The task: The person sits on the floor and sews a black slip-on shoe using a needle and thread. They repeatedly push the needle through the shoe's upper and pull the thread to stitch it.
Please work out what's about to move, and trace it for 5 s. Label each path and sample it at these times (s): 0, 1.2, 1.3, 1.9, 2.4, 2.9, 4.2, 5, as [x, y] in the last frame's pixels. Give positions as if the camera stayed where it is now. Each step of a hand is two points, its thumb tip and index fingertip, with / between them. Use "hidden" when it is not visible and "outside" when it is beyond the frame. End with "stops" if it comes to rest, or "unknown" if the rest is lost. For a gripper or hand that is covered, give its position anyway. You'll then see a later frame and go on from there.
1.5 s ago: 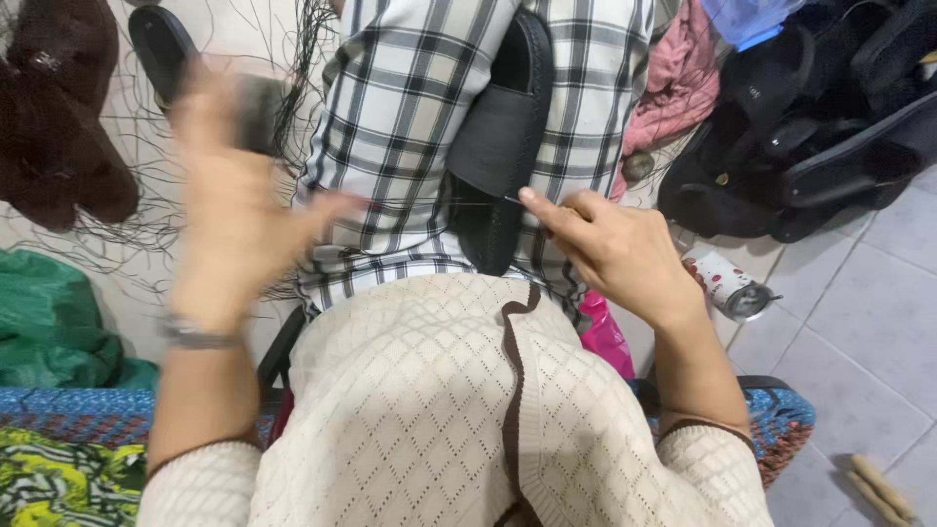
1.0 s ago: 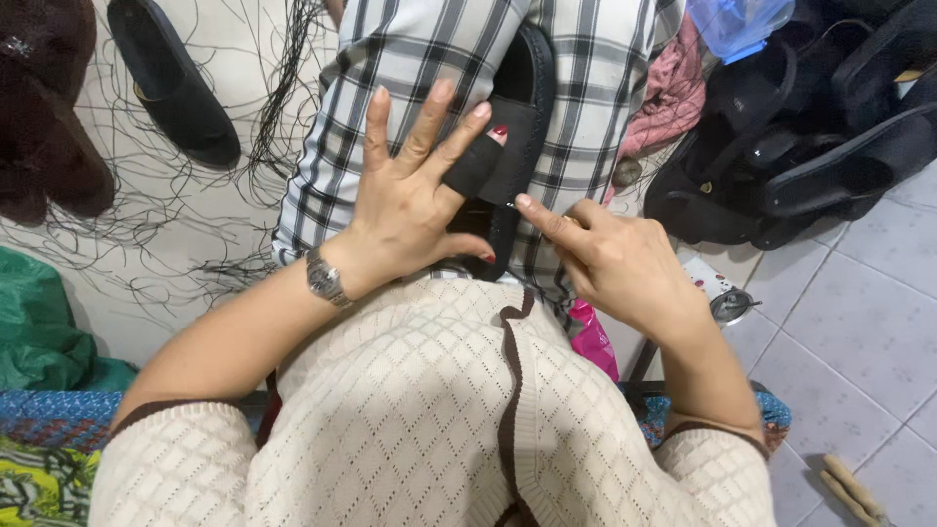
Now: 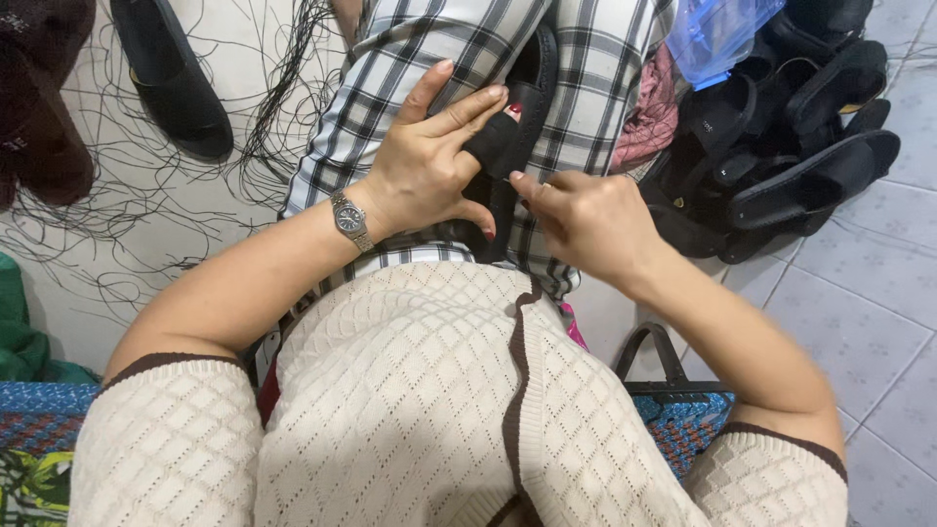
wooden-handled sewing awl: [533, 186] [527, 180] [525, 184] [593, 215] [581, 218] [561, 232] [568, 207] [567, 209]
black sewing thread: hidden [477, 190] [487, 189] [548, 199] [528, 216] [510, 216] [433, 180] [499, 202]
left hand: [506, 239]/[508, 113] [461, 192]/[461, 174] [474, 194]/[469, 181] [486, 211]/[493, 180] [501, 189]/[480, 195] [452, 204]/[438, 176] [418, 233]/[388, 228] [459, 225]/[417, 231]
right hand: [541, 207]/[514, 179] [534, 193]/[534, 185] [531, 193]/[535, 183] [629, 255]/[597, 201] [531, 230]/[534, 228] [527, 239]/[505, 220] [532, 202]/[537, 176] [529, 189]/[531, 195]

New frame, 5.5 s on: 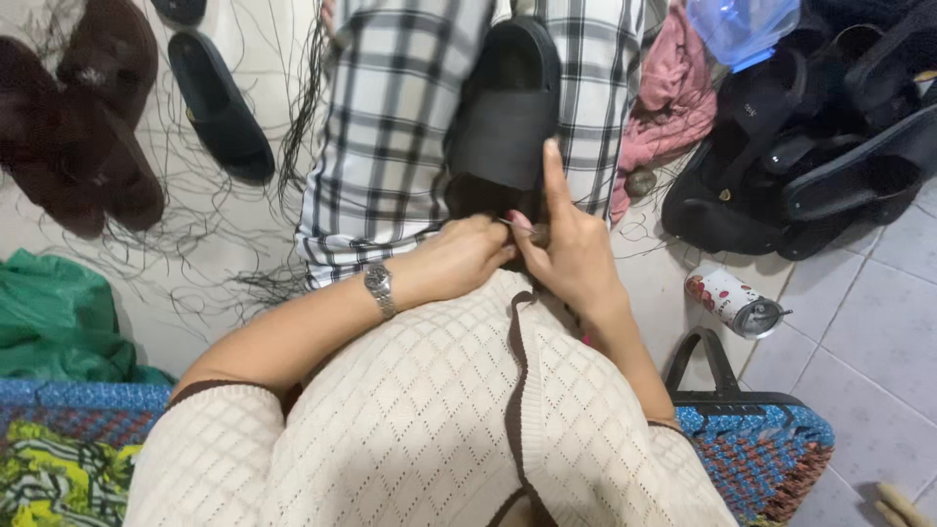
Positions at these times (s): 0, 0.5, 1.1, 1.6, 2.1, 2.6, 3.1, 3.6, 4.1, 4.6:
wooden-handled sewing awl: [539, 234] [642, 197] [570, 205] [543, 185] [529, 182] [606, 216] [563, 201] [549, 194] [522, 181] [614, 216]
black sewing thread: [509, 221] [570, 168] hidden hidden [486, 195] [556, 193] [530, 206] [504, 219] [478, 232] [557, 196]
left hand: [512, 255]/[494, 253] [247, 110]/[198, 118] [497, 164]/[458, 183] [468, 163]/[452, 180] [467, 221]/[476, 198] [430, 204]/[439, 187] [489, 186]/[486, 159] [456, 147]/[471, 152] [459, 264]/[465, 249] [469, 209]/[472, 184]
right hand: [518, 211]/[550, 135] [627, 202]/[628, 145] [559, 241]/[538, 184] [548, 210]/[522, 185] [554, 200]/[538, 185] [584, 233]/[592, 196] [579, 222]/[534, 181] [562, 217]/[526, 176] [551, 205]/[533, 191] [618, 235]/[590, 210]

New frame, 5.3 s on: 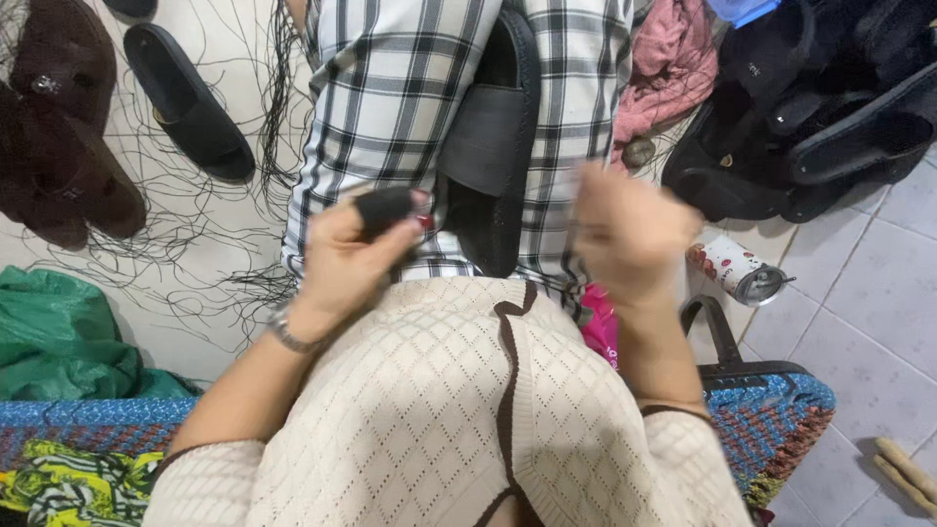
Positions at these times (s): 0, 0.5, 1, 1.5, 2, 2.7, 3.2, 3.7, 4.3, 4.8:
black slide sandal: [492, 141] [492, 141] [492, 141] [492, 141] [498, 142] [482, 136] [488, 116] [487, 137] [487, 137] [493, 143]
wooden-handled sewing awl: [594, 222] [708, 230] [553, 221] [552, 199] [555, 209] [533, 186] [561, 167] [515, 182] [621, 207] [635, 207]
black sewing thread: [546, 199] [572, 192] [498, 205] [430, 198] hidden hidden hidden [462, 203] [554, 187] [568, 201]
left hand: [410, 223]/[408, 193] [445, 246]/[404, 243] [433, 263]/[404, 280] [391, 184]/[331, 150] [516, 248]/[463, 151] [486, 237]/[435, 152] [449, 255]/[425, 226] [446, 217]/[442, 193] [415, 210]/[420, 184] [521, 258]/[483, 245]
right hand: [629, 194]/[633, 201] [708, 210]/[712, 193] [509, 201]/[512, 208] [563, 208]/[525, 178] [557, 230]/[522, 181] [537, 189]/[535, 178] [560, 176]/[550, 165] [534, 189]/[526, 188] [615, 246]/[601, 196] [569, 225]/[581, 184]

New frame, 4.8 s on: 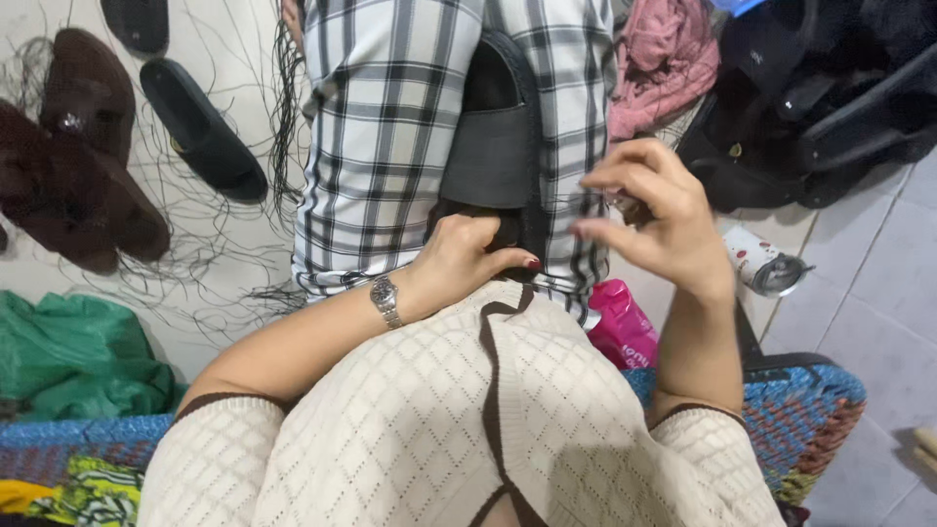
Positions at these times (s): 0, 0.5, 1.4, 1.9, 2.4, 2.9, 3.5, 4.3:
wooden-handled sewing awl: [632, 209] [623, 229] [603, 213] [593, 205] [563, 208] [560, 202] [530, 198] [516, 199]
black sewing thread: [568, 205] [568, 212] [592, 194] [530, 195] [409, 198] hidden hidden [483, 212]
left hand: [526, 263]/[488, 251] [442, 240]/[435, 220] [350, 212]/[321, 181] [450, 256]/[436, 221] [315, 219]/[300, 241] [508, 245]/[445, 197] [523, 244]/[448, 181] [473, 225]/[467, 205]
right hand: [568, 230]/[578, 189] [621, 230]/[603, 210] unknown

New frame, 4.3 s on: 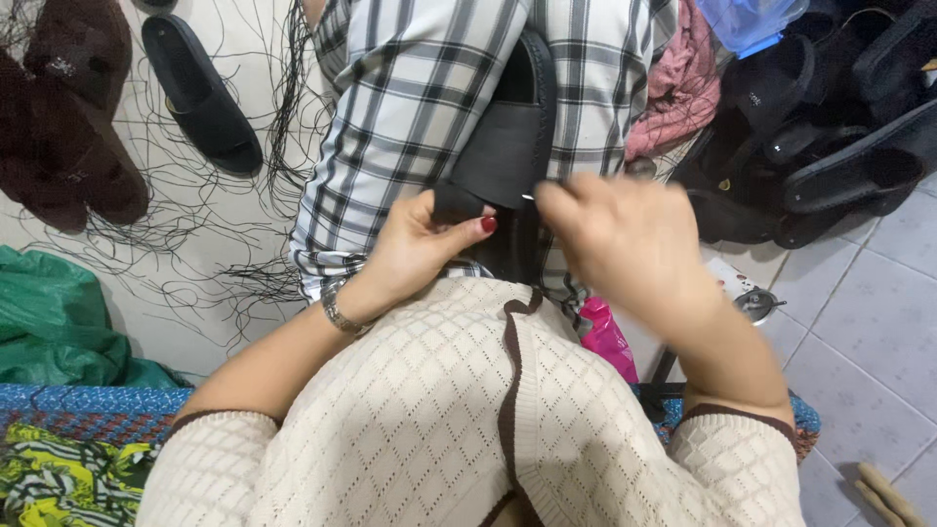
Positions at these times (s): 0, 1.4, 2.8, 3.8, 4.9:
wooden-handled sewing awl: [539, 201] hidden [575, 211] [538, 197] [539, 196]
black sewing thread: [501, 211] [590, 221] hidden hidden [475, 211]
left hand: [490, 222]/[486, 202] [362, 203]/[340, 161] [520, 249]/[453, 184] [524, 254]/[454, 167] [444, 242]/[448, 226]
right hand: [563, 219]/[552, 211] [894, 227]/[894, 221] [592, 232]/[540, 192] [550, 212]/[531, 181] [559, 206]/[542, 193]

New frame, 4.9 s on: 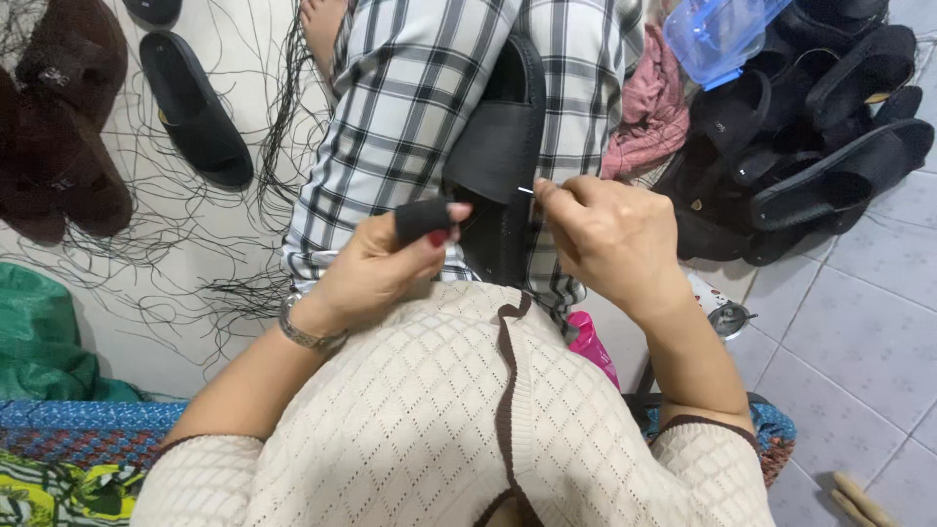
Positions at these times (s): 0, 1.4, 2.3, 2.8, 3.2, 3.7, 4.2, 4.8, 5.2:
wooden-handled sewing awl: [539, 195] [556, 195] [578, 217] [669, 273] [627, 219] [578, 252] [589, 236] [602, 217] [611, 204]
black sewing thread: [480, 206] hidden [484, 211] [574, 231] [551, 214] [554, 219] [589, 226] [578, 192] [551, 198]
left hand: [450, 234]/[454, 220] [489, 242]/[489, 178] [471, 220]/[469, 197] [446, 225]/[445, 201] [505, 267]/[490, 245] [448, 237]/[449, 215] [259, 180]/[223, 151] [442, 270]/[427, 266] [458, 237]/[423, 216]
right hand: [557, 205]/[541, 192] [563, 208]/[538, 194] [596, 237]/[555, 208] [632, 295]/[625, 302] [569, 234]/[573, 231] [594, 253]/[590, 241] unknown

